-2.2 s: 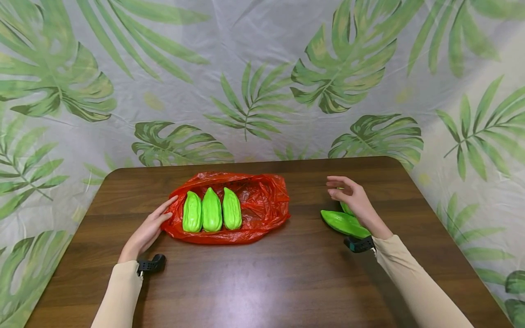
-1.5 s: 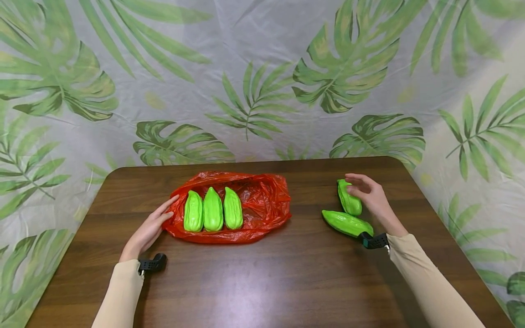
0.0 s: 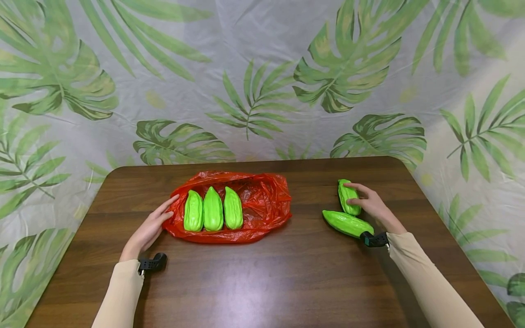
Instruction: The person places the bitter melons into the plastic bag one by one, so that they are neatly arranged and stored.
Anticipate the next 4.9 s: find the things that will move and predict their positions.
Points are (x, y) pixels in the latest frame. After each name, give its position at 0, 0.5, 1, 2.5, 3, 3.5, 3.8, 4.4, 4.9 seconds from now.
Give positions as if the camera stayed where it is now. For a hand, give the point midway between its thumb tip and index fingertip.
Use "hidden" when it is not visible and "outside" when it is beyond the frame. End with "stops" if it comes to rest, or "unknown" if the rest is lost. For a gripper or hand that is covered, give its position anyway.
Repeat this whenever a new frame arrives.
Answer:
green bitter melon: (349, 198) (350, 194) (348, 189) (323, 184) (312, 184) (298, 184) (289, 185) (272, 190) (259, 199)
right hand: (348, 192) (349, 187) (349, 182) (324, 177) (314, 178) (300, 179) (291, 180) (274, 186) (262, 193)

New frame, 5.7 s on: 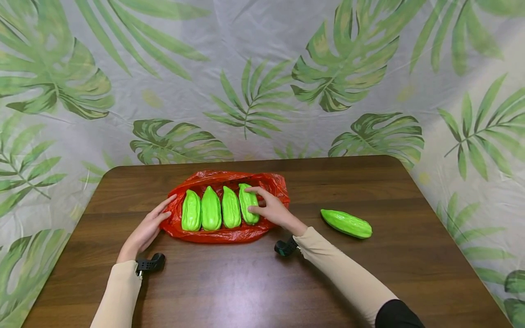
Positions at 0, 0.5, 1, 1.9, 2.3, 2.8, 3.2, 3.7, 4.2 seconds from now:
right hand: (250, 198) (251, 200) (256, 195) (291, 184) (307, 182) (326, 184) (336, 189) (345, 200) (342, 210)

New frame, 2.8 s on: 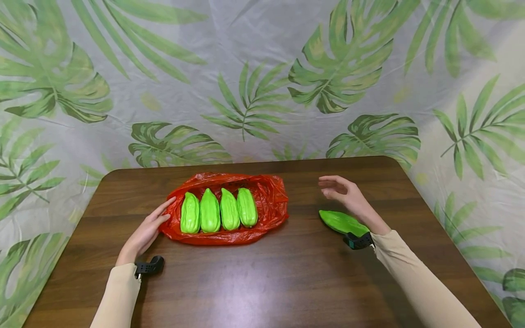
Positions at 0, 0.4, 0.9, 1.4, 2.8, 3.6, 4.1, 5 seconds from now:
green bitter melon: (345, 224) (345, 224) (345, 224) (345, 224) (336, 206) (329, 197) (314, 193) (289, 189)
right hand: (324, 185) (334, 190) (343, 201) (340, 211) (335, 194) (330, 187) (318, 184) (292, 182)

